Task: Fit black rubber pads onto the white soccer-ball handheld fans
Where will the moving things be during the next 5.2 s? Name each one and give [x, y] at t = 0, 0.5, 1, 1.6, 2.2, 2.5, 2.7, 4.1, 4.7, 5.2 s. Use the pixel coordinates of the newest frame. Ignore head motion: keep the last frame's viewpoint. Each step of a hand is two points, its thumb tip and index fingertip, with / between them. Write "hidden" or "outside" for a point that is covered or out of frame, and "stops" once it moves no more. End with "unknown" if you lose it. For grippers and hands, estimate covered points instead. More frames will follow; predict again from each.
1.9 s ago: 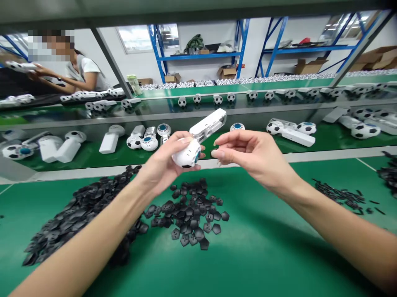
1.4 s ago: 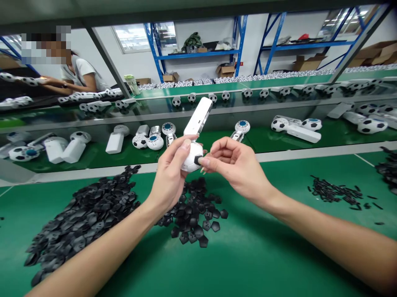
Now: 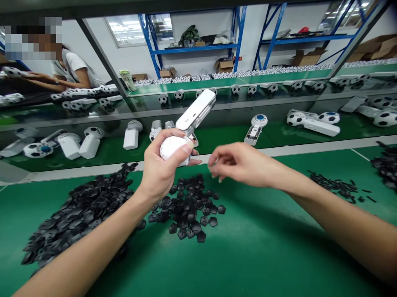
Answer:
white soccer-ball handheld fan: [188, 128] [179, 128] [178, 127] [174, 129] [171, 132] [173, 135] [173, 135] [197, 132] [205, 136] hidden
left hand: [198, 144]/[183, 139] [188, 135]/[176, 131] [170, 126]/[175, 136] [175, 136]/[177, 135] [174, 131]/[178, 132] [174, 133]/[180, 133] [172, 133]/[179, 133] [189, 150]/[188, 143] [189, 158]/[188, 144] [211, 168]/[199, 156]
right hand: [211, 172]/[210, 172] [222, 195]/[222, 198] [205, 175]/[205, 175] [204, 173]/[203, 177] [214, 196]/[213, 192] [219, 190]/[224, 196] [224, 192]/[226, 202] [193, 173]/[204, 166] [187, 179]/[204, 172] [190, 186]/[193, 165]

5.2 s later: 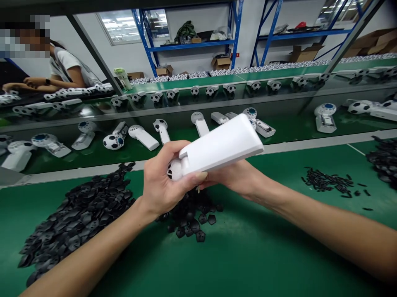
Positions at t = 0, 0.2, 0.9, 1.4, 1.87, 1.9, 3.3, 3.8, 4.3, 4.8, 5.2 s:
white soccer-ball handheld fan: hidden hidden [193, 122] [198, 118] [202, 129] stops
white soccer-ball handheld fan: hidden hidden hidden hidden [236, 120] [236, 120] [166, 139] [192, 153] [203, 159] [219, 156] [219, 156]
black pentagon rubber pad: hidden hidden hidden hidden hidden hidden [219, 210] [217, 208] [224, 156] [234, 152] [229, 153]
left hand: [207, 166]/[195, 154] [211, 168]/[200, 156] [161, 118]/[190, 143] [201, 123]/[197, 122] [207, 130]/[205, 132] [206, 132]/[204, 135] [154, 104]/[161, 116] [200, 134]/[197, 133] [203, 135]/[204, 134] [225, 138]/[225, 131] [242, 150]/[222, 133]
right hand: [185, 185]/[189, 164] [189, 190]/[190, 173] [211, 121]/[220, 141] [288, 36]/[290, 82] [228, 134]/[232, 120] [227, 132]/[233, 119] [217, 208]/[222, 209] [229, 212]/[223, 232] [221, 157]/[222, 152] [228, 155]/[243, 147] [232, 162]/[246, 152]

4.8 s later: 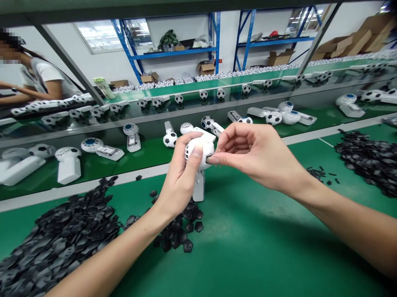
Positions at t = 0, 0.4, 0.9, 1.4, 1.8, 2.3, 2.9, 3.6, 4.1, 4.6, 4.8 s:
white soccer-ball handheld fan: [198, 163] [198, 163] [193, 165] [192, 163] [192, 162] [183, 161] [182, 163] [195, 195] [207, 210] [201, 211] [199, 212]
black pentagon rubber pad: [210, 159] [206, 160] [203, 157] [201, 155] [199, 153] [184, 147] [185, 150] hidden hidden [195, 166] [196, 167]
black pentagon rubber pad: hidden hidden hidden hidden hidden [204, 211] [193, 233] [199, 168] [199, 180] stops
left hand: [201, 146]/[203, 138] [218, 156]/[200, 141] [209, 156]/[196, 144] [207, 148]/[196, 137] [212, 150]/[199, 137] [197, 144]/[181, 135] [195, 146]/[181, 137] [194, 148]/[191, 151] [204, 163]/[203, 165] [204, 164]/[202, 166] [205, 165]/[202, 168]
right hand: [204, 163]/[218, 154] [208, 170]/[220, 158] [216, 158]/[214, 160] [210, 216]/[212, 219] [205, 216]/[207, 218] [206, 211]/[208, 212] [212, 234]/[194, 259] [201, 170]/[199, 169] [199, 182]/[208, 179] [195, 190]/[213, 178] [194, 187]/[214, 178]

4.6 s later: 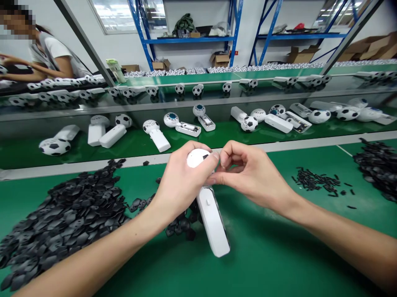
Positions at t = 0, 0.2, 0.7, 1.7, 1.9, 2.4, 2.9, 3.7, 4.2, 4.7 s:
white soccer-ball handheld fan: [209, 202] [207, 203] [211, 198] [163, 138] [161, 138] [160, 145] [187, 169] [184, 179] [181, 176] [155, 141]
black pentagon rubber pad: [206, 157] [207, 158] [205, 147] hidden hidden hidden hidden hidden hidden hidden
black pentagon rubber pad: hidden hidden hidden [200, 214] [202, 214] [213, 173] [204, 170] hidden hidden hidden
left hand: [216, 156]/[213, 158] [218, 156]/[213, 159] [221, 143]/[214, 146] [176, 121]/[165, 118] [177, 118]/[165, 118] [157, 108]/[164, 126] [186, 157]/[199, 154] [197, 173]/[203, 175] [192, 167]/[200, 172] [145, 111]/[160, 127]
right hand: [204, 181]/[225, 171] [204, 178]/[225, 171] [201, 169]/[227, 162] [209, 211]/[207, 225] [211, 216]/[207, 231] [214, 177]/[212, 186] [195, 176]/[215, 178] [190, 204]/[210, 192] [181, 198]/[209, 190] [183, 189]/[186, 188]

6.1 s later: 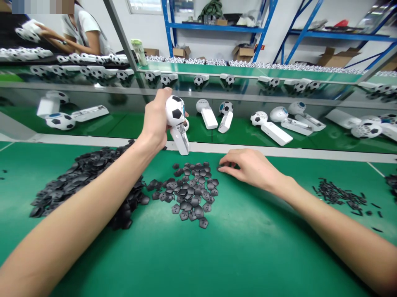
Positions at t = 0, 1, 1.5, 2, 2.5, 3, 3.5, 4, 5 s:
white soccer-ball handheld fan: [177, 123] [179, 124] [180, 126] [212, 107] [218, 103] [208, 102] [204, 94] [201, 98] [215, 94]
black pentagon rubber pad: hidden hidden [224, 144] [244, 130] [228, 139] hidden hidden hidden hidden
right hand: [221, 168]/[221, 167] [216, 164]/[212, 167] [228, 142]/[227, 149] [236, 129]/[246, 133] [223, 142]/[233, 148] [231, 137]/[221, 137] [214, 163]/[209, 162] [211, 163]/[212, 169] [203, 136]/[214, 128]

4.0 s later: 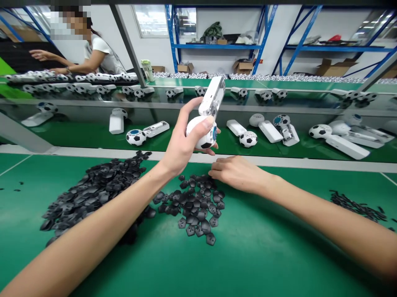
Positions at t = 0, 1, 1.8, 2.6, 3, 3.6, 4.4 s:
white soccer-ball handheld fan: [208, 114] [222, 111] [229, 119] [226, 121] [235, 122] [248, 135] [158, 70]
left hand: [216, 117]/[203, 98] [215, 126]/[209, 120] [220, 139]/[213, 124] [219, 142]/[208, 123] [224, 147]/[217, 126] [237, 153]/[228, 135] [153, 63]/[169, 85]
right hand: [217, 174]/[218, 180] [211, 150]/[221, 141] [215, 161]/[226, 148] [213, 156]/[237, 149] [212, 159]/[233, 149] [212, 167]/[214, 153] [192, 169]/[189, 171]

